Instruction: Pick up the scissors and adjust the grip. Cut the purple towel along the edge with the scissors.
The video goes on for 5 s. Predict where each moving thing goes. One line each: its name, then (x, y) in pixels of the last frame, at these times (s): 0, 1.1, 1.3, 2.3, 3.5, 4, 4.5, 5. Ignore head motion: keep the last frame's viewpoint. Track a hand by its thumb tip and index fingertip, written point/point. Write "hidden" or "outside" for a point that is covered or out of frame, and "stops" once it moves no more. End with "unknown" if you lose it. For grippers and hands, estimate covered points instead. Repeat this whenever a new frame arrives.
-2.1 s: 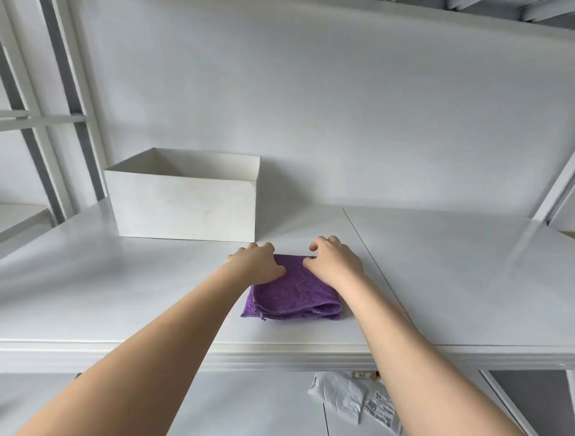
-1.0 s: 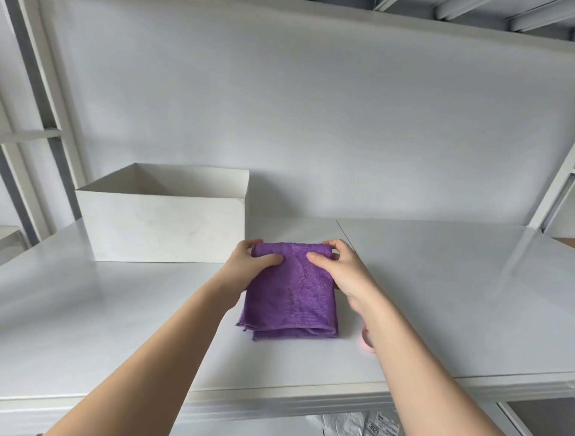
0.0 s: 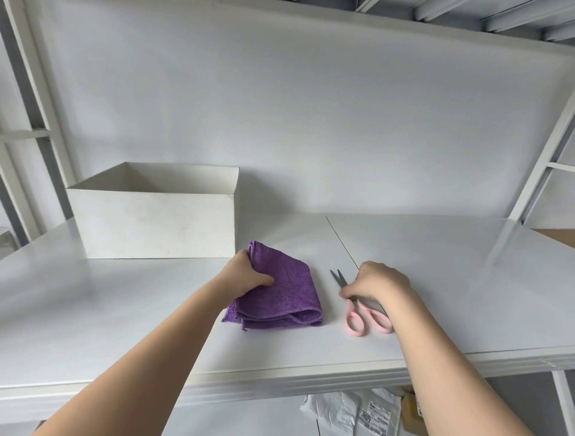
purple towel: (279, 289) (277, 303) (277, 303) (277, 303) (277, 303) (277, 303) (277, 303) (269, 293)
pink-handled scissors: (356, 302) (331, 266) (317, 262) (265, 260) (263, 249) (253, 252) (247, 258) (216, 246)
left hand: (274, 280)/(262, 266) (283, 258)/(272, 235) (309, 247)/(309, 250) (276, 248)/(280, 255) (257, 234)/(265, 239) (254, 238)/(262, 238) (251, 240)/(257, 240) (223, 231)/(225, 235)
right hand: (345, 292)/(360, 290) (327, 259)/(330, 266) (311, 248)/(316, 257) (278, 264)/(277, 249) (271, 250)/(275, 242) (264, 255)/(269, 255) (262, 253)/(269, 256) (282, 280)/(311, 284)

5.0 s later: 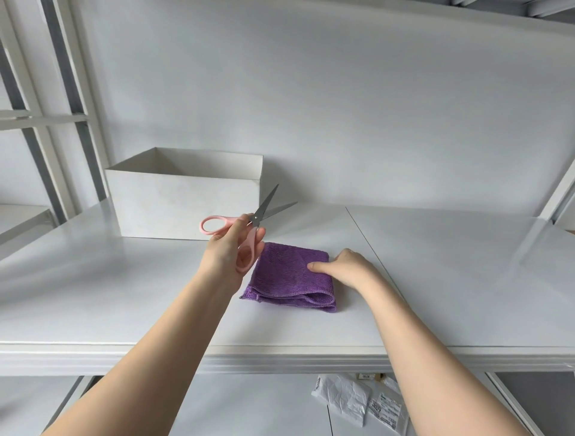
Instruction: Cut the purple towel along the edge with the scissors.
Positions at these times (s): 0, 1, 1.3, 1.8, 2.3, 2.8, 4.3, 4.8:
purple towel: (291, 276) (307, 244) (308, 244) (306, 241) (303, 223) (300, 217) (303, 230) (301, 233)
pink-handled scissors: (253, 223) (289, 200) (294, 206) (303, 207) (301, 194) (299, 193) (300, 208) (297, 208)
left hand: (250, 214)/(252, 218) (283, 193)/(287, 198) (288, 199)/(297, 200) (300, 209)/(307, 206) (300, 195)/(307, 200) (295, 194)/(304, 191) (293, 207)/(305, 204) (293, 207)/(299, 208)
right hand: (304, 265)/(332, 270) (317, 218)/(299, 215) (321, 224)/(301, 219) (306, 215)/(297, 213) (307, 201)/(299, 197) (301, 201)/(294, 198) (307, 212)/(297, 208) (304, 217)/(297, 215)

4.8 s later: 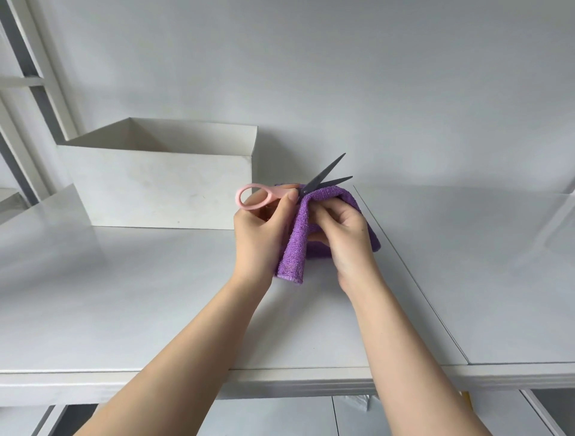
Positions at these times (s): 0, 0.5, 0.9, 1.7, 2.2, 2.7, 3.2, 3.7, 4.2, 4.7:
purple towel: (304, 227) (307, 232) (301, 227) (303, 225) (310, 221) (306, 223) (298, 229) (296, 232) (295, 237) (302, 238)
left hand: (293, 191)/(301, 192) (302, 194)/(305, 212) (291, 192)/(301, 205) (286, 189)/(300, 202) (295, 188)/(306, 209) (286, 186)/(278, 194) (296, 190)/(276, 196) (294, 191)/(278, 196) (280, 187)/(270, 194) (292, 190)/(278, 192)
right hand: (307, 203)/(298, 201) (309, 198)/(295, 202) (305, 197)/(293, 194) (305, 198)/(298, 194) (318, 199)/(305, 199) (314, 197)/(297, 199) (303, 202)/(289, 201) (301, 209)/(288, 204) (300, 211)/(287, 211) (300, 208)/(288, 211)

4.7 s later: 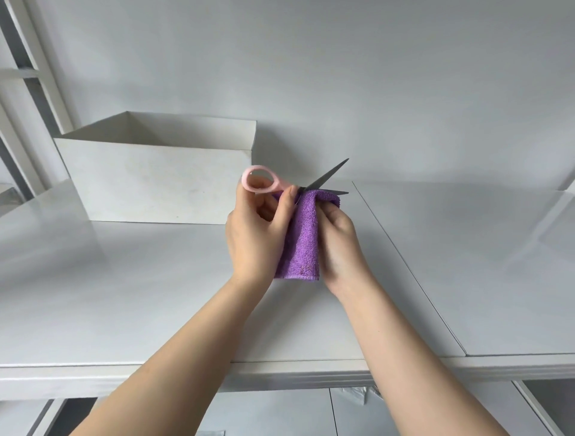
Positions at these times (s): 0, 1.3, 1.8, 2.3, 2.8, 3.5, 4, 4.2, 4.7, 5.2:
purple towel: (303, 232) (336, 239) (320, 241) (305, 238) (300, 236) (298, 243) (304, 250) (297, 251) (297, 250) (293, 259)
pink-handled scissors: (301, 191) (271, 177) (288, 163) (299, 169) (296, 170) (289, 187) (292, 201) (285, 204) stops
left hand: (294, 184)/(280, 186) (249, 172)/(239, 182) (265, 154)/(258, 168) (274, 159)/(262, 174) (273, 158)/(260, 173) (263, 177)/(254, 188) (269, 189)/(259, 199) (267, 193)/(257, 204) (265, 193)/(257, 206) (259, 190)/(251, 204)
right hand: (302, 202)/(289, 205) (359, 190)/(367, 189) (339, 199)/(342, 213) (325, 217)/(318, 176) (337, 227)/(312, 177) (333, 234)/(302, 189) (339, 236)/(315, 192) (323, 240)/(296, 199) (332, 236)/(307, 191) (323, 243)/(293, 201)

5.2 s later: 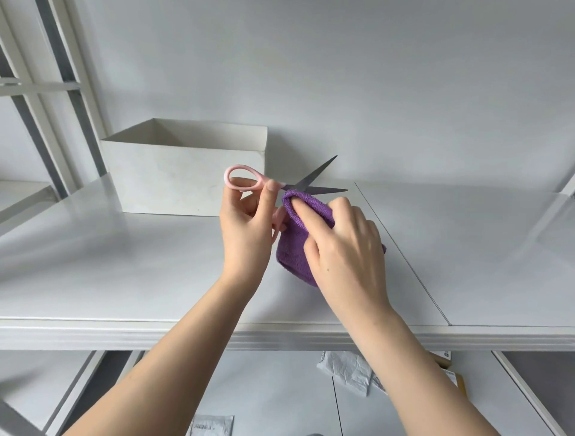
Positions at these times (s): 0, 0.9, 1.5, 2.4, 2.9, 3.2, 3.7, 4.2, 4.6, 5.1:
purple towel: (299, 237) (297, 241) (300, 237) (297, 240) (301, 240) (289, 241) (300, 240) (294, 241) (295, 242) (288, 247)
left hand: (272, 180)/(266, 191) (270, 183)/(268, 189) (274, 184)/(267, 190) (267, 186)/(269, 194) (264, 187)/(274, 194) (261, 184)/(267, 194) (256, 179)/(271, 188) (251, 181)/(265, 189) stops
right hand: (324, 225)/(300, 190) (324, 228)/(300, 195) (325, 225)/(306, 191) (317, 228)/(295, 196) (328, 225)/(306, 193) (312, 235)/(292, 201) (328, 224)/(310, 190) (319, 229)/(300, 194) (322, 227)/(306, 194) (315, 234)/(296, 198)

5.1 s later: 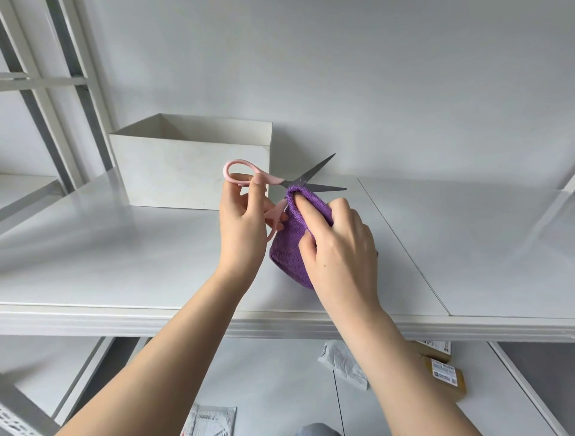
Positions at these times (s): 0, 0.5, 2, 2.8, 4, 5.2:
purple towel: (294, 237) (296, 234) (325, 233) (317, 233) (322, 233) (318, 240)
pink-handled scissors: (290, 186) (289, 188) (287, 189) (308, 170) (315, 197) (311, 194)
left hand: (257, 174)/(273, 183) (257, 176)/(273, 184) (252, 176)/(264, 184) (303, 172)/(298, 187) (309, 197)/(313, 212) (307, 190)/(304, 202)
right hand: (320, 225)/(303, 190) (322, 221)/(306, 189) (339, 201)/(345, 198) (324, 202)/(319, 197) (321, 200)/(315, 198) (319, 198)/(306, 198)

